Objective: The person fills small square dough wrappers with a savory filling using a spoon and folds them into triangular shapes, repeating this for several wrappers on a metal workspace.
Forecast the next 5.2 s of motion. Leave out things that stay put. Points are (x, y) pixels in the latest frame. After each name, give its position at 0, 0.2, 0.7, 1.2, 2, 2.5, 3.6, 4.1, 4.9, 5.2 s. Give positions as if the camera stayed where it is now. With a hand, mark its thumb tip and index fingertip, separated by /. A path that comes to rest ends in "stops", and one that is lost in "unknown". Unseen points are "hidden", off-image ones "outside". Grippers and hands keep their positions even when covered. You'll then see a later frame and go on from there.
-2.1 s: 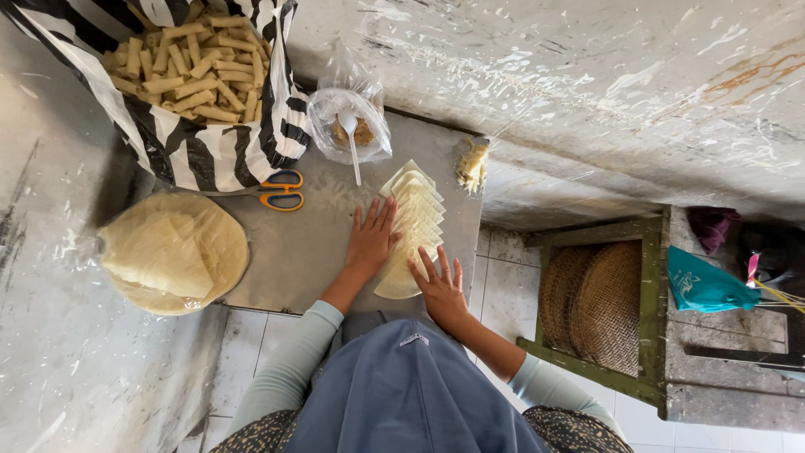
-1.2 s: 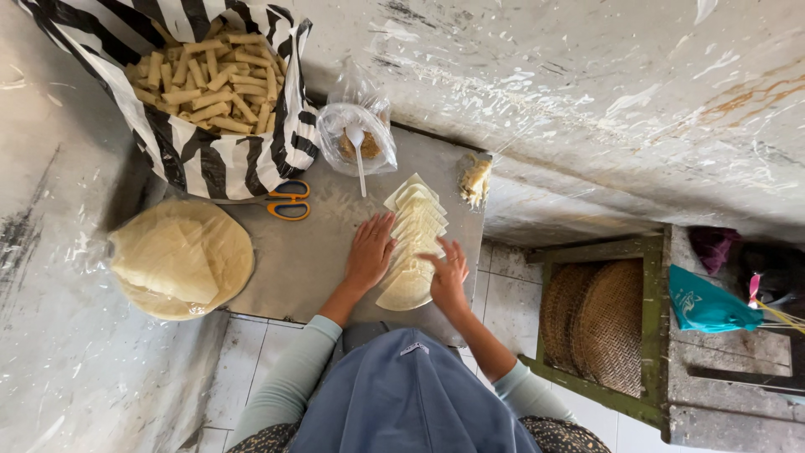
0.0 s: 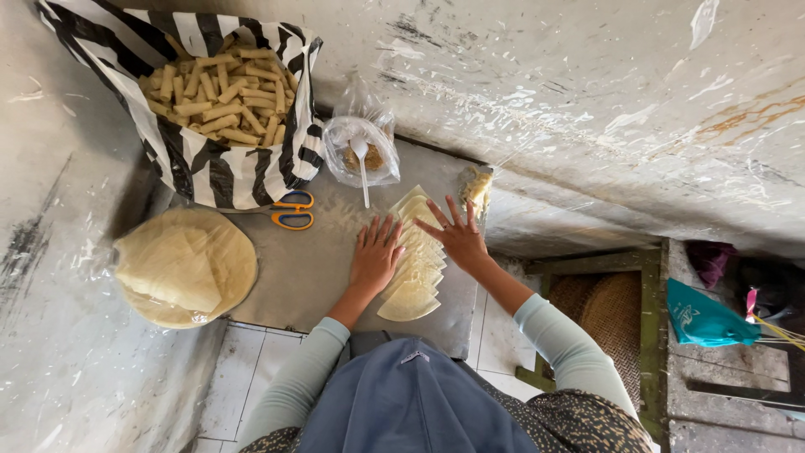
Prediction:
right hand: (457, 235)/(415, 222) (458, 231)/(417, 217) (440, 198)/(410, 186) (452, 218)/(430, 202) (486, 244)/(478, 217) (494, 251)/(473, 226) (456, 220)/(414, 213) (452, 195)/(415, 180) (440, 227)/(412, 197) (441, 221)/(419, 180)

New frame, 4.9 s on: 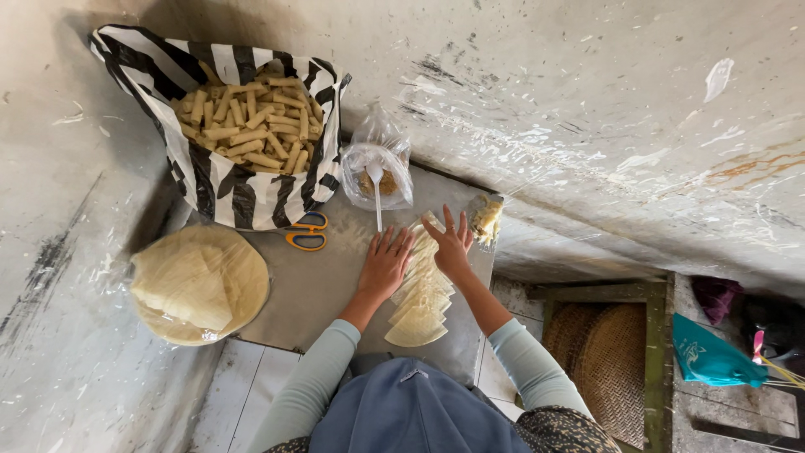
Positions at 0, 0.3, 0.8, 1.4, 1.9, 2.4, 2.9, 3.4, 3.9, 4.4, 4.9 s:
white plastic spoon: (377, 193) (377, 193) (377, 193) (377, 193) (377, 193) (377, 193) (377, 193) (377, 193) (377, 193) (377, 193) (357, 195)
wedge-shaped dough wrapper: (415, 330) (415, 330) (415, 330) (415, 330) (415, 330) (401, 329) (341, 271) (344, 262) stops
left hand: (410, 257)/(412, 232) (413, 258)/(412, 237) (411, 256)/(413, 237) (407, 265)/(412, 243) (402, 345)/(388, 337) (376, 325)/(371, 323) (316, 262)/(311, 261) (322, 263)/(317, 253) stops
right hand: (449, 251)/(422, 221) (450, 245)/(430, 204) (463, 256)/(443, 225) (436, 331)/(440, 305) (443, 342)/(455, 317) (440, 344)/(451, 319) (432, 340)/(441, 322) (397, 195)/(419, 178) (399, 178)/(403, 179) (369, 216)/(348, 195) (354, 211)/(342, 199)

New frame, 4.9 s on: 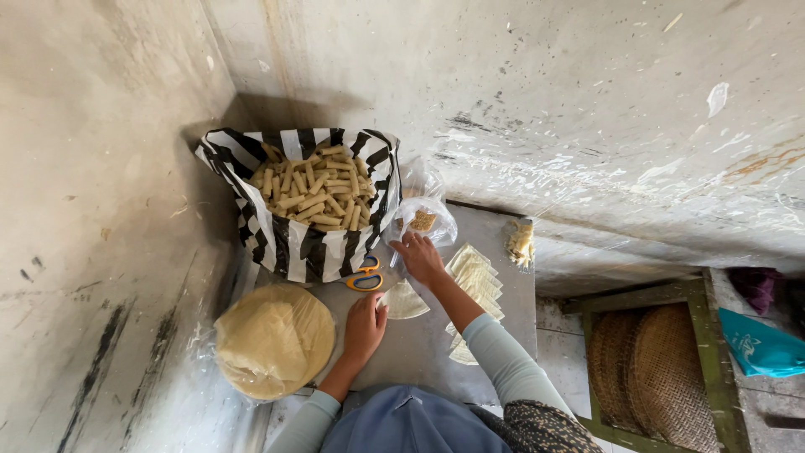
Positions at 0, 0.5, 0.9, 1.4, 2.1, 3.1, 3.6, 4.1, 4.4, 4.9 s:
white plastic spoon: (401, 234) (430, 232) (439, 236) (441, 234) (444, 232) (424, 305) (423, 307) (425, 305) (454, 313) (489, 355)
left hand: (387, 307)/(382, 296) (385, 309)/(380, 298) (392, 315)/(388, 301) (392, 312)/(388, 294) (391, 312)/(388, 296) (384, 309)/(382, 290) (382, 310)/(379, 292) (381, 311)/(379, 293) (380, 316)/(372, 298) (443, 367)/(441, 350)
right hand: (404, 251)/(393, 242) (432, 237)/(431, 231) (452, 236)/(446, 230) (461, 252)/(453, 240) (467, 249)/(458, 240) (451, 319)/(440, 310) (447, 320)/(437, 312) (452, 318)/(440, 310) (485, 333)/(473, 322) (520, 371)/(509, 361)

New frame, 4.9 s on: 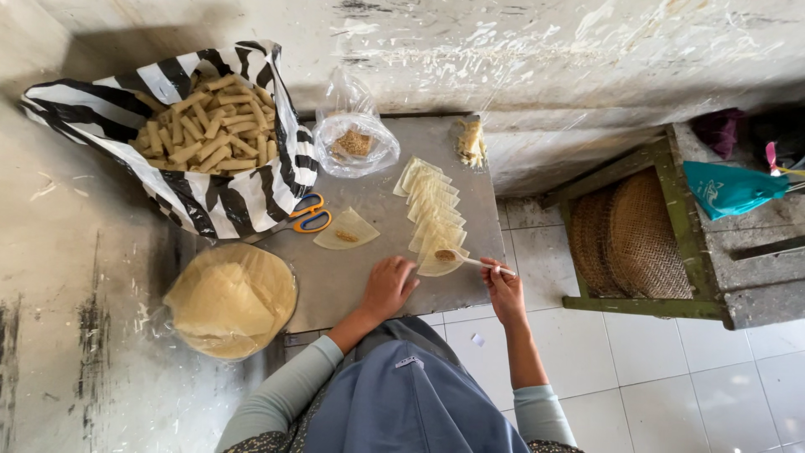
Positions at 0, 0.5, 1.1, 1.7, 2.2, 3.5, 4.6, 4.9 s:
white plastic spoon: (468, 260) (465, 258) (472, 254) (469, 245) (472, 244) (434, 188) (394, 158) (439, 188)
wedge-shaped dough wrapper: (440, 260) (440, 260) (440, 260) (354, 272) (342, 274) stops
wedge-shaped dough wrapper: hidden hidden hidden (439, 250) (439, 250) (437, 240) (359, 292) (359, 292)
left hand: (416, 281)/(411, 267) (424, 271)/(419, 267) (425, 270)/(418, 267) (329, 283)/(322, 283) (426, 290)/(426, 263) (426, 279)/(424, 256) (421, 268)/(417, 243) (428, 266)/(425, 236)
right hand: (495, 267)/(484, 260) (494, 262)/(482, 258) (501, 260)/(488, 255) (494, 252)/(484, 246) (501, 248)/(487, 244) (464, 192)/(453, 188) (421, 162)/(409, 159) (466, 196)/(456, 190)

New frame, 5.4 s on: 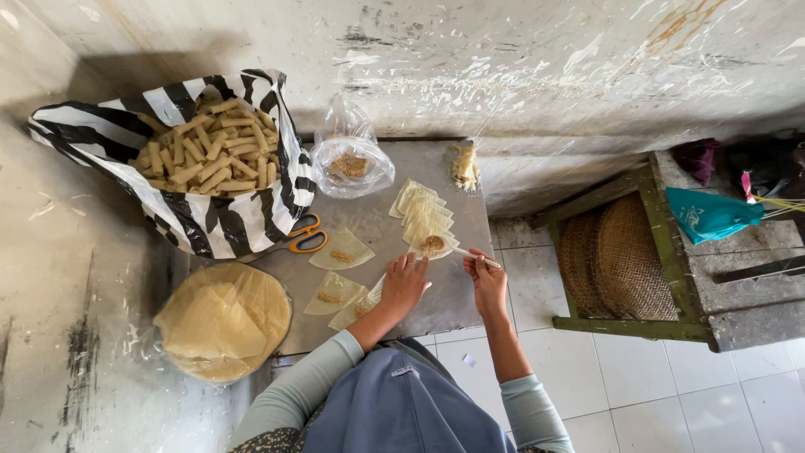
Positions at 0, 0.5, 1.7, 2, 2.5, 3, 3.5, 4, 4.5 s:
white plastic spoon: (457, 250) (463, 250) (451, 238) (459, 238) (452, 229) (452, 228) (455, 232) (483, 234) (458, 221)
wedge-shaped dough wrapper: hidden hidden (423, 230) (421, 235) (408, 250) stops
wedge-shaped dough wrapper: hidden hidden hidden hidden (426, 222) (426, 222) (426, 222) (443, 227) (456, 239)
left hand: (429, 284)/(426, 256) (432, 283)/(424, 256) (420, 269)/(415, 243) (418, 269)/(411, 247) (411, 277)/(402, 264) (433, 269)/(425, 251) (446, 266)/(432, 237) (468, 269)/(453, 239) (471, 284)/(467, 253)
right hand: (480, 255)/(471, 250) (488, 257)/(477, 252) (475, 245)/(466, 240) (484, 247)/(474, 241) (473, 238)/(466, 231) (474, 238)/(467, 231) (480, 241)/(471, 235) (506, 247)/(496, 239) (478, 230)/(470, 223)

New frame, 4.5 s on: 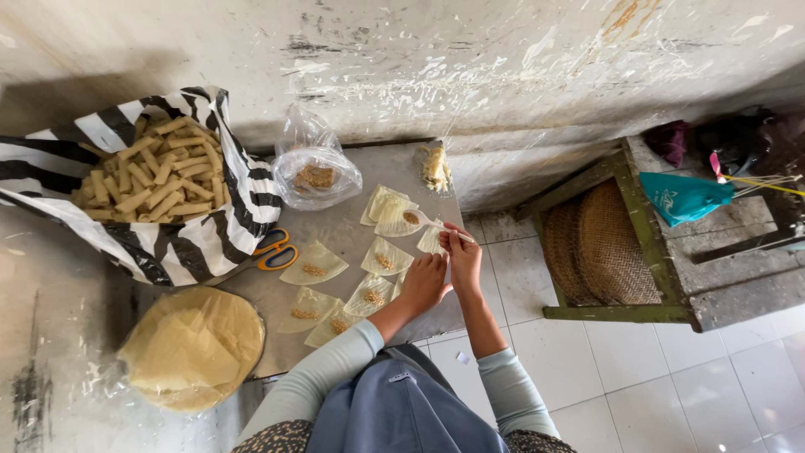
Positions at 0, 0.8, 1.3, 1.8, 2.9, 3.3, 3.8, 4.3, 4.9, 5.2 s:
white plastic spoon: (434, 224) (431, 224) (411, 211) (354, 170) hidden hidden hidden hidden hidden hidden
wedge-shaped dough wrapper: (333, 326) (333, 326) (333, 326) (333, 326) (333, 326) (314, 350) (297, 358) (297, 353) (292, 347) (294, 339)
left hand: (451, 286)/(444, 256) (374, 221)/(364, 216) (366, 211)/(362, 211) (370, 206)/(366, 208) (313, 338)/(300, 336) (316, 353)/(309, 352) (323, 365)/(316, 352) (319, 354)/(316, 347) (316, 355)/(312, 345) (324, 344)/(317, 342)
right hand: (454, 231)/(446, 224) (455, 230)/(446, 224) (439, 218)/(428, 213) (377, 174)/(370, 169) (363, 326)/(373, 319) (367, 337)/(371, 332) (346, 351)/(349, 342) (334, 357)/(330, 347) (332, 350)/(331, 344) (334, 342)/(341, 335)

